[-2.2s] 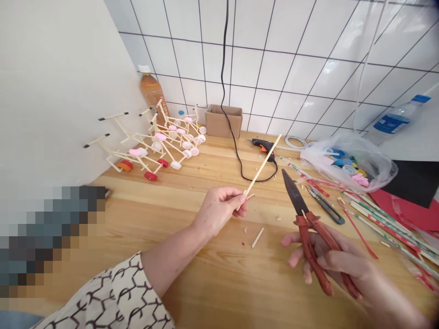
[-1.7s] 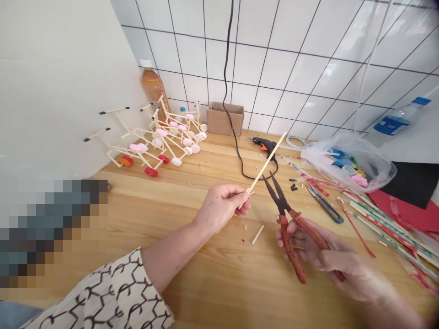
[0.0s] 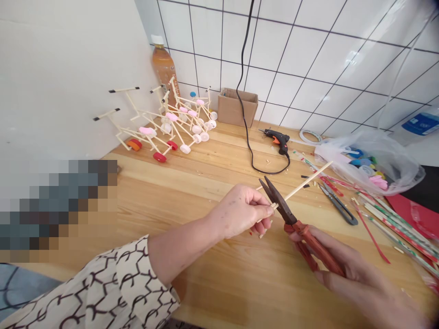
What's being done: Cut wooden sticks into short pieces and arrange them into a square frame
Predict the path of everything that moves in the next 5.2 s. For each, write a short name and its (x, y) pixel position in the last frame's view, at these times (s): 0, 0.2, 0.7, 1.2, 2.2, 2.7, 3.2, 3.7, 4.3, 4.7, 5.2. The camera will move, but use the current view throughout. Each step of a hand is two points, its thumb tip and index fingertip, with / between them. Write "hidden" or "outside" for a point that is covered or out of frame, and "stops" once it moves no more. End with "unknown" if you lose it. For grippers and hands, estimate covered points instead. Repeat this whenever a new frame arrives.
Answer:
red-handled pliers: (297, 229) (296, 229) (296, 229) (295, 228) (292, 227) (292, 228) (294, 239) (293, 240) (295, 244) (295, 245) (313, 226)
long wooden stick: (302, 186) (302, 186) (302, 188) (300, 188) (298, 188) (298, 184) (297, 193) (290, 199) (291, 202) (279, 161) (279, 161)
short wooden stick piece: (272, 207) (272, 208) (271, 209) (270, 208) hidden hidden hidden hidden hidden hidden (269, 221)
left hand: (275, 211)/(272, 221) (274, 210)/(272, 221) (274, 212)/(272, 223) (273, 210)/(273, 220) (271, 210)/(271, 217) (270, 208)/(271, 215) (270, 215)/(272, 224) (270, 215)/(269, 225) (271, 219)/(268, 226) (270, 219)/(269, 225) (279, 218)/(274, 226)
right hand: (320, 277)/(297, 230) (319, 278)/(296, 231) (311, 268)/(293, 230) (310, 261)/(293, 227) (297, 256)/(282, 229) (304, 256)/(300, 252) (311, 272)/(306, 259) (313, 275)/(302, 260) (314, 281)/(302, 263) (313, 280)/(301, 261) (310, 242)/(313, 239)

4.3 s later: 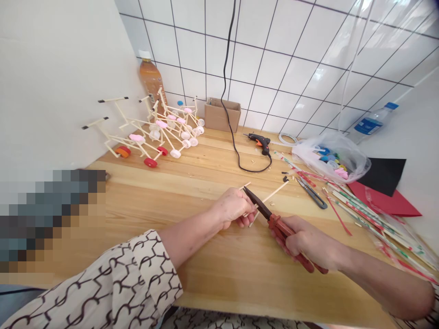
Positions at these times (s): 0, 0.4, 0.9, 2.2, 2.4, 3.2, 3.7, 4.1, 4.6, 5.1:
red-handled pliers: (276, 224) (276, 224) (291, 210) (299, 204) stops
grey thread snips: (313, 194) (313, 194) (313, 194) (313, 194) (313, 194) (313, 194) (313, 194) (312, 192) (311, 190) (316, 176)
long wooden stick: (274, 194) (261, 160) stops
short wooden stick piece: hidden hidden (256, 209) (255, 203) (256, 205) (260, 203) (261, 206) (259, 202) (258, 200) (257, 197)
short wooden stick piece: hidden hidden (256, 206) (255, 204) (255, 204) (258, 202) (259, 204) (258, 200) (257, 198) (256, 195)
left hand: (258, 209)/(256, 214) (257, 209)/(256, 214) (264, 206)/(260, 213) (261, 204)/(260, 212) (260, 198)/(261, 208) (260, 207)/(258, 211) (263, 210)/(259, 214) (261, 206)/(258, 209) (259, 204)/(256, 207) (258, 201)/(255, 205)
right hand: (294, 253)/(284, 241) (293, 252)/(283, 239) (290, 225)/(293, 223) (259, 199)/(259, 206) (262, 196)/(263, 203) (275, 186)/(278, 204) (268, 196)/(270, 206) (299, 179)/(309, 194) (309, 192)/(312, 196) (307, 182)/(304, 183)

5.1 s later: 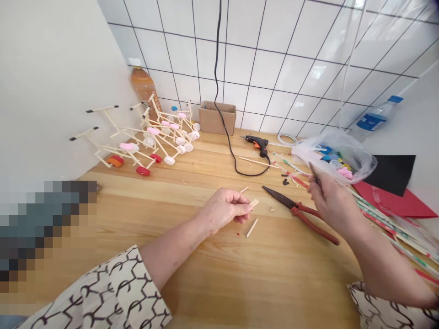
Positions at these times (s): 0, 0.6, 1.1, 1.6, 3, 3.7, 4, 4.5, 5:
grey thread snips: (317, 178) (270, 206) (269, 208) (268, 210) (321, 208) stops
short wooden stick piece: (254, 204) (254, 203) (257, 209) (258, 211) (262, 220) stops
short wooden stick piece: (252, 202) (253, 202) (256, 207) (257, 209) (261, 217) stops
left hand: (255, 208)/(252, 213) (256, 207)/(254, 212) (260, 214)/(259, 216) (262, 215)/(259, 218) (265, 222)/(261, 230) (263, 221)/(263, 226) (262, 224)/(264, 229) (256, 222)/(258, 229) (256, 223)/(252, 232)
right hand: (308, 184)/(305, 186) (273, 211)/(273, 222) (271, 213)/(277, 229) (269, 214)/(273, 229) (263, 222)/(260, 217) (270, 221)/(270, 227) (270, 223)/(270, 227) (268, 224)/(267, 226) (268, 223)/(263, 224)

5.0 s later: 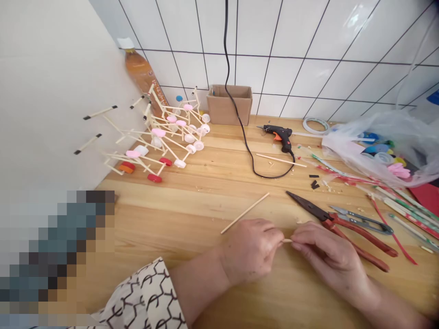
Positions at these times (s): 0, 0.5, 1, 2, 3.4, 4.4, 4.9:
short wooden stick piece: (287, 241) (289, 246) (290, 246) (289, 252) (244, 198) stops
short wooden stick piece: (287, 239) (289, 244) (290, 245) (288, 250) (242, 194) stops
short wooden stick piece: (276, 252) (276, 252) (276, 252) (276, 252) (276, 250) (276, 242) (284, 238)
left hand: (281, 243)/(276, 251) (279, 239)/(276, 245) (282, 238)/(278, 242) (280, 235)/(278, 237) (236, 193)/(238, 194) (258, 214)/(259, 217) (275, 231)/(271, 237)
right hand: (296, 244)/(291, 247) (294, 240)/(286, 240) (290, 238)/(285, 242) (290, 239)/(287, 244) (285, 243)/(278, 245) (287, 238)/(285, 247) (303, 227)/(288, 234)

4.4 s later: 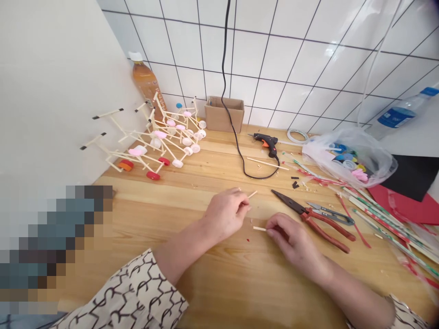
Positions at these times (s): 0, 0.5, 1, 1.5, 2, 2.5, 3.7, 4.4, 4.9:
short wooden stick piece: (235, 191) (234, 190) (234, 190) (234, 190) (234, 190) (234, 190) (234, 190) (237, 193) (260, 206)
short wooden stick piece: (261, 229) (268, 224) (268, 225) (268, 225) (268, 225) (272, 225) (271, 228) (261, 226) (265, 217)
left hand: (247, 207)/(247, 210) (260, 221)/(257, 226) (264, 218)/(254, 230) (264, 224)/(260, 230) (262, 221)/(257, 230) (264, 225)/(260, 232) (233, 193)/(236, 195) (231, 191)/(231, 196) (259, 208)/(255, 213)
right hand: (270, 227)/(269, 235) (283, 216)/(272, 223) (274, 225)/(272, 234) (274, 224)/(275, 236) (274, 226)/(273, 233) (272, 228)/(271, 232) (273, 224)/(274, 229) (260, 222)/(263, 226) (267, 213)/(266, 218)

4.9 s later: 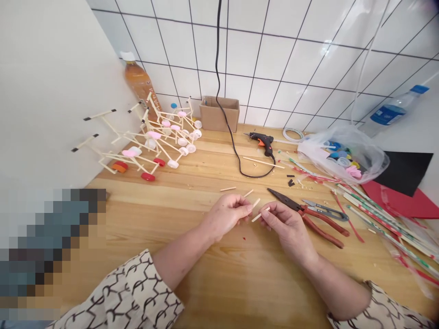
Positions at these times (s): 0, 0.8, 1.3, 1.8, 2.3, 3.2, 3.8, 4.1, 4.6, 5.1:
short wooden stick piece: (254, 205) (260, 213) (260, 213) (259, 214) (259, 222) (260, 219) (242, 192) (232, 189) stops
left hand: (255, 207)/(251, 212) (263, 216)/(258, 219) (259, 217)/(256, 220) (261, 218)/(255, 220) (262, 220)/(256, 222) (264, 222)/(257, 222) (236, 194)/(238, 196) (225, 185)/(228, 188) (227, 188)/(228, 191) (239, 200)/(238, 202)

